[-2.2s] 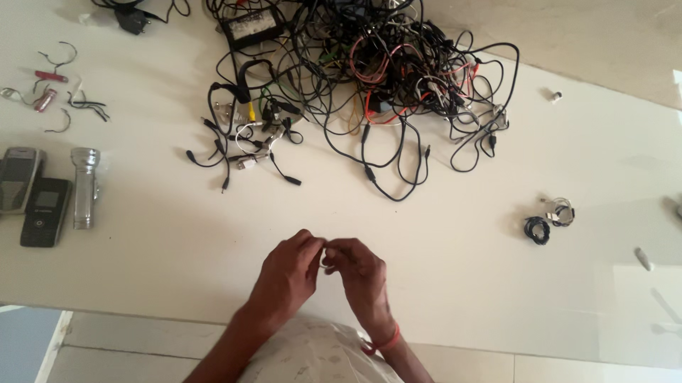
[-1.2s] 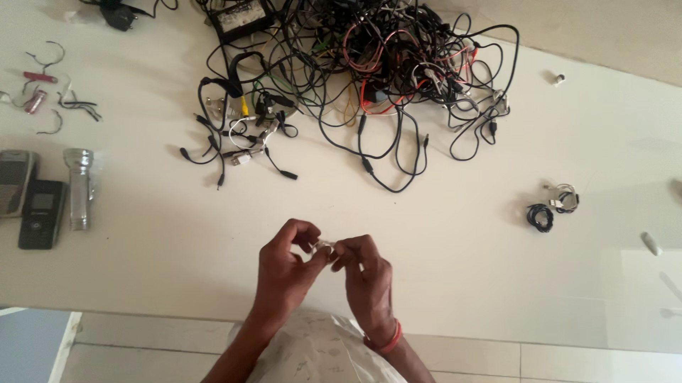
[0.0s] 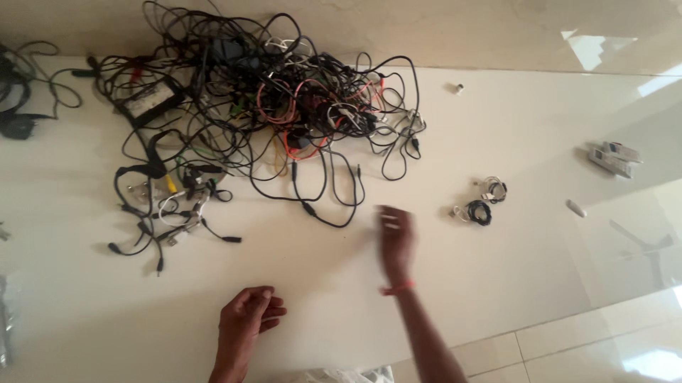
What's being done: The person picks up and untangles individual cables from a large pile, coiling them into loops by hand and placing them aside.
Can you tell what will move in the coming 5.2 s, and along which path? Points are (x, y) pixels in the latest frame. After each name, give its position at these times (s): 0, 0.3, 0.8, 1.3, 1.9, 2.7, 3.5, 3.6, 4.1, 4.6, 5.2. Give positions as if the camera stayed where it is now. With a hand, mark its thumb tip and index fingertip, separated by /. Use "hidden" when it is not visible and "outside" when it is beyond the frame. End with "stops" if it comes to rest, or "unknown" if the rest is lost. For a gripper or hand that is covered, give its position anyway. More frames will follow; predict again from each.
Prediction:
short black cable with yellow plug: (170, 182) (170, 182) (170, 182) (170, 182) (170, 182) (235, 298) (178, 317) (185, 317) (254, 298) (270, 290) (262, 303)
thick black cable with barrel plug: (328, 221) (316, 220) (297, 245) (270, 289) (303, 269) stops
left hand: (266, 291)/(274, 292) (256, 290)/(264, 293) (256, 288)/(265, 289) (251, 287)/(251, 270) (249, 290)/(252, 282) (198, 277)/(208, 262) (117, 297)/(118, 281) (128, 294)/(134, 278) (240, 279)/(247, 269) (268, 286)/(270, 287) (246, 293)/(261, 289)
right hand: (393, 215)/(388, 206) (331, 207)/(331, 195) (297, 255)/(297, 243) (292, 294)/(285, 290) (241, 180)/(240, 178) (292, 310)/(283, 306) (284, 316)/(283, 308) (288, 322)/(284, 307) (292, 300)/(263, 288) (279, 310)/(275, 295) (293, 294)/(281, 283)

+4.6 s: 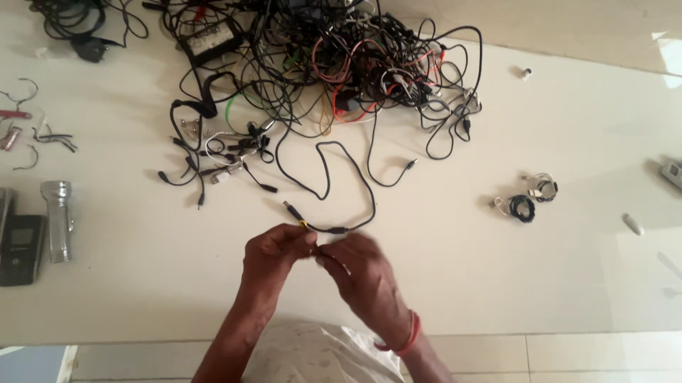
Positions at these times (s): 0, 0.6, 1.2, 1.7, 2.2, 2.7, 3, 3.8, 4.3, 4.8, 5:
short black cable with yellow plug: (312, 243) (304, 252) (309, 251) (314, 246) (315, 246) (298, 248) (312, 253) (324, 274) (328, 266) (324, 269) (331, 271)
left hand: (313, 237)/(314, 239) (293, 238)/(307, 238) (307, 249)/(318, 243) (311, 252)/(325, 251) (311, 246)/(321, 241) (299, 238)/(312, 232) (314, 244)/(317, 238) (317, 268)/(324, 281) (321, 261)/(330, 266) (314, 257)/(323, 262) (321, 264)/(329, 263)
right hand: (323, 260)/(322, 245) (337, 250)/(326, 237) (337, 242)/(327, 239) (341, 237)/(333, 225) (334, 251)/(325, 245) (321, 273)/(311, 249) (323, 276)/(318, 255) (335, 268)/(332, 266) (339, 262)/(339, 266) (333, 266)/(336, 259) (339, 268)/(340, 264)

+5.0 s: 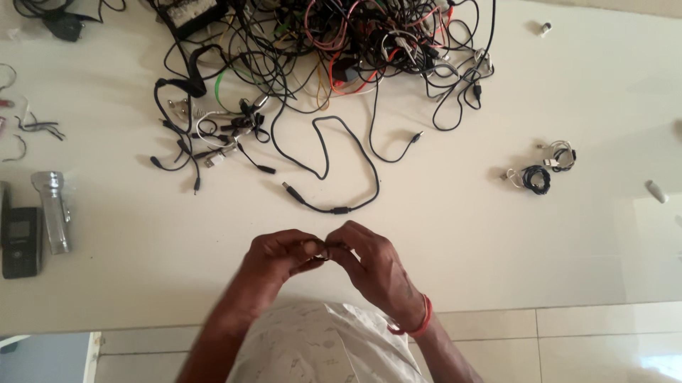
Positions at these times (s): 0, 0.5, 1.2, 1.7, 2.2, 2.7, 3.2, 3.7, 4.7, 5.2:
short black cable with yellow plug: (324, 252) (324, 241) (319, 254) (323, 253) (322, 245) (319, 248) (322, 246) (316, 244) (439, 204) (494, 162)
left hand: (313, 245)/(321, 244) (318, 230)/(320, 238) (319, 244)/(308, 251) (317, 239)/(316, 239) (314, 232)/(313, 236) (309, 231)/(308, 233) (313, 233)/(314, 235) (311, 230)/(308, 233) (310, 235)/(310, 226) (306, 232)/(305, 223)
right hand: (331, 249)/(332, 246) (332, 241)/(342, 224) (334, 250)/(330, 244) (336, 236)/(329, 250) (325, 245)/(326, 221) (333, 244)/(335, 218) (337, 238)/(334, 223) (333, 239)/(339, 222) (454, 215)/(446, 214) (461, 206)/(469, 191)

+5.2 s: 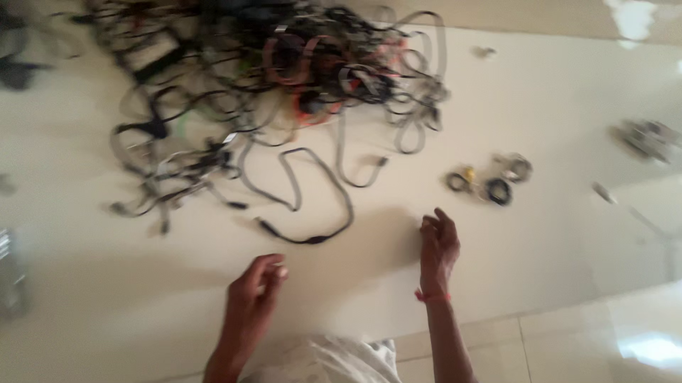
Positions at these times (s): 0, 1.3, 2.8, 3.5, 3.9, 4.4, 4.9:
long thin black cable with red plug: hidden (219, 180) (268, 281) (271, 257) (276, 249) (260, 239) (334, 297)
left hand: (280, 271)/(279, 261) (210, 297)/(214, 288) (214, 319)/(219, 316) (250, 327)/(258, 322) (258, 349)/(260, 346) (201, 352)/(204, 351) (230, 323)/(235, 313)
right hand: (429, 226)/(435, 210) (224, 220)/(222, 205) (309, 243)/(291, 250) (322, 241)/(298, 248) (323, 81)/(308, 99) (328, 104)/(319, 116) (325, 213)/(319, 183)

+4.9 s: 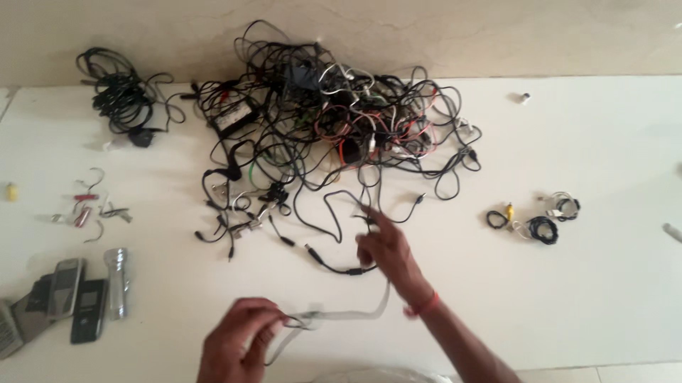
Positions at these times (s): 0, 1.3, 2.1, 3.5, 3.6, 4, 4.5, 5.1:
long thin black cable with red plug: (368, 314) (329, 223) (277, 201) (446, 240) (443, 242) (448, 261) (361, 287) (352, 253)
left hand: (278, 322)/(282, 314) (302, 214)/(317, 223) (254, 222)/(274, 222) (304, 293)/(309, 286) (284, 294)/(288, 291) (246, 306)/(251, 297) (291, 289)/(285, 286) (302, 295)/(312, 308)
right hand: (364, 238)/(360, 213) (342, 247)/(354, 203) (308, 184)/(285, 148) (547, 218)/(525, 222) (603, 215)/(579, 223) (643, 258)/(633, 258) (427, 262)/(433, 235) (377, 248)/(366, 249)

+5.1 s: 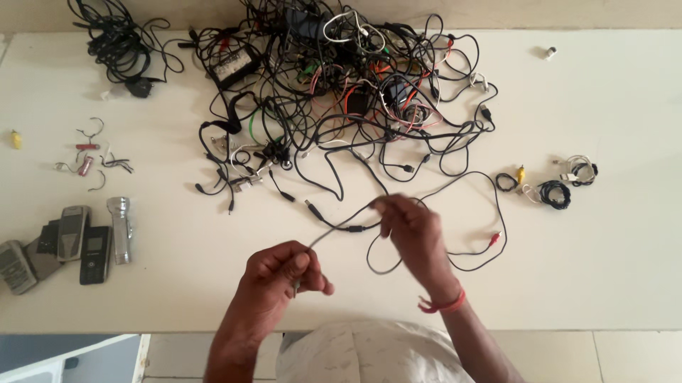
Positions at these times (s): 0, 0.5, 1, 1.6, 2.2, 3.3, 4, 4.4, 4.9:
long thin black cable with red plug: (357, 215) (400, 249) (376, 280) (347, 294) (292, 265) (278, 247) (286, 233) (324, 249) (264, 225)
left hand: (304, 256)/(314, 269) (296, 234)/(304, 213) (318, 272)/(339, 275) (310, 247)/(321, 246) (269, 236)/(286, 229) (281, 238)/(288, 229) (296, 238)/(298, 217) (320, 256)/(330, 249) (274, 228)/(282, 218)
right hand: (384, 210)/(372, 210) (317, 286)/(316, 280) (342, 243)/(339, 241) (332, 260)/(331, 255) (314, 309)/(304, 292) (323, 304)/(308, 293) (316, 293)/(308, 265) (345, 251)/(339, 240) (308, 313)/(298, 293)

